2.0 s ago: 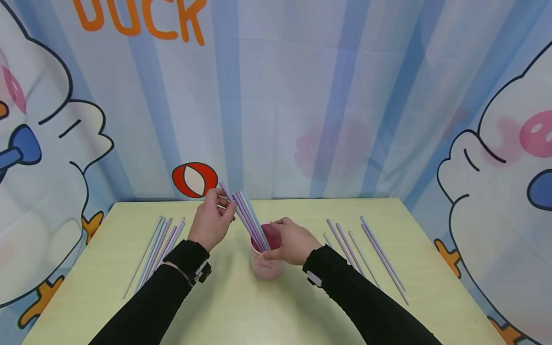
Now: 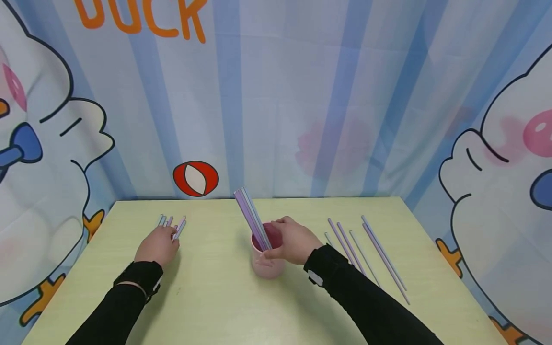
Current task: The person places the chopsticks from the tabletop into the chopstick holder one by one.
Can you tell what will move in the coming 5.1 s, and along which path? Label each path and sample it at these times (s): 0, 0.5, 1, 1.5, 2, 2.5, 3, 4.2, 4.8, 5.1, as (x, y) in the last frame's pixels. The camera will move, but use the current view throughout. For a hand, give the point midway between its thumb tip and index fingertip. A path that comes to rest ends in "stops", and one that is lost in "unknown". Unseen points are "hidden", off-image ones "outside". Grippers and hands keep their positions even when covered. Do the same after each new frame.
light blue chopstick: (167, 258) (167, 258) (168, 258) (173, 269) (182, 271) (188, 257) (198, 221) (224, 195) (239, 212) (243, 216)
left hand: (184, 233) (180, 239) (181, 241) (192, 246) (198, 241) (199, 224) (196, 193) (219, 176) (234, 191) (239, 200)

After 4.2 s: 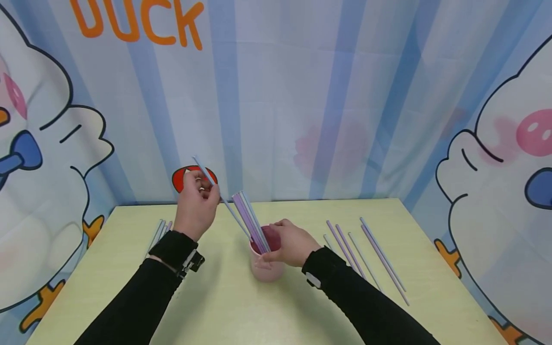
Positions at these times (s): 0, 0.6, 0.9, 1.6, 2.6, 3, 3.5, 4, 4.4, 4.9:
light blue chopstick: (222, 198) (237, 215) (241, 219) (247, 225) hidden hidden hidden hidden hidden hidden
pink chopstick: (164, 257) (164, 257) (164, 257) (164, 257) (164, 257) (164, 257) (164, 257) (168, 261) (175, 270) (188, 270)
left hand: (217, 180) (232, 194) (238, 203) (244, 213) (201, 227) (183, 236) (180, 241) (184, 244) (191, 249) (200, 243)

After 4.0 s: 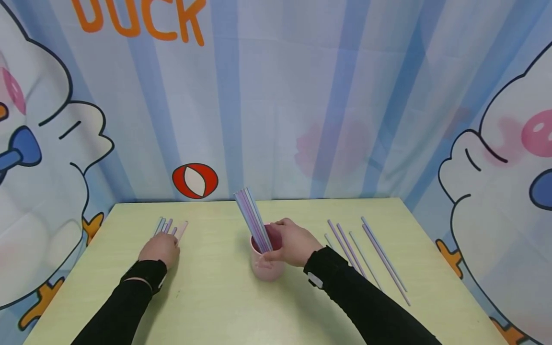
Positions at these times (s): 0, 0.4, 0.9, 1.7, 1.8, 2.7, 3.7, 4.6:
pink chopstick: (168, 260) (175, 269) (188, 269) (194, 230) (194, 222) (218, 193) (239, 213) (248, 223)
left hand: (184, 242) (191, 247) (200, 241) (196, 200) (195, 194) (214, 174) (237, 197) (246, 214)

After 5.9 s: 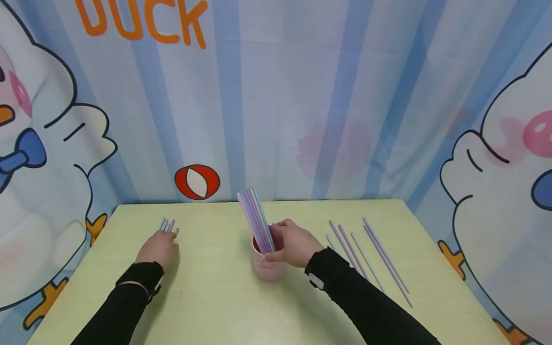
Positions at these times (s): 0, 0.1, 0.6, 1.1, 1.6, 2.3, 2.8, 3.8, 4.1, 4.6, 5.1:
purple chopstick: (160, 266) (160, 266) (160, 266) (166, 272) (177, 281) (186, 269) (201, 234) (222, 198) (228, 201) (238, 212) (246, 221)
left hand: (184, 237) (182, 238) (183, 239) (188, 244) (197, 247) (205, 227) (202, 198) (211, 172) (219, 177) (232, 188) (242, 201)

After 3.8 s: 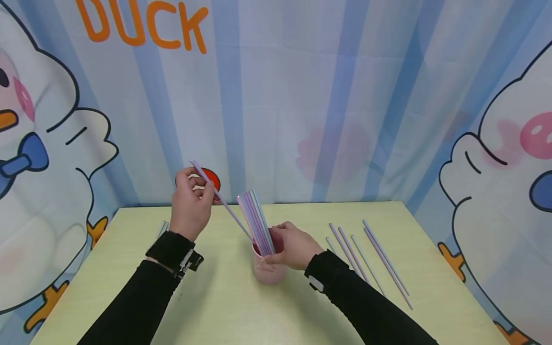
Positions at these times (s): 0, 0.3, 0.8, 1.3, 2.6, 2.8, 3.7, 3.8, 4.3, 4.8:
purple chopstick: (223, 200) (228, 203) (239, 214) (246, 223) (247, 226) hidden hidden hidden hidden hidden
purple chopstick: (157, 263) (157, 263) (157, 263) (157, 263) (157, 263) (157, 263) (157, 263) (157, 263) (168, 269) (180, 277)
left hand: (211, 174) (220, 180) (233, 191) (242, 204) (201, 229) (184, 235) (174, 243) (174, 244) (184, 249) (196, 246)

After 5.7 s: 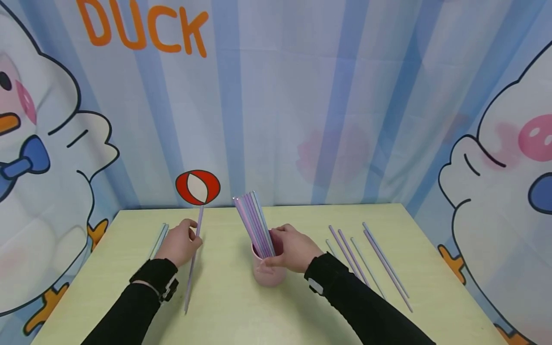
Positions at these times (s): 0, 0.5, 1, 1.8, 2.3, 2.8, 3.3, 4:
purple chopstick: (193, 260) (201, 225) (212, 206) (232, 207) (241, 220) (246, 225) stops
left hand: (203, 228) (202, 204) (210, 186) (228, 188) (238, 205) (243, 216) (241, 221) (193, 234)

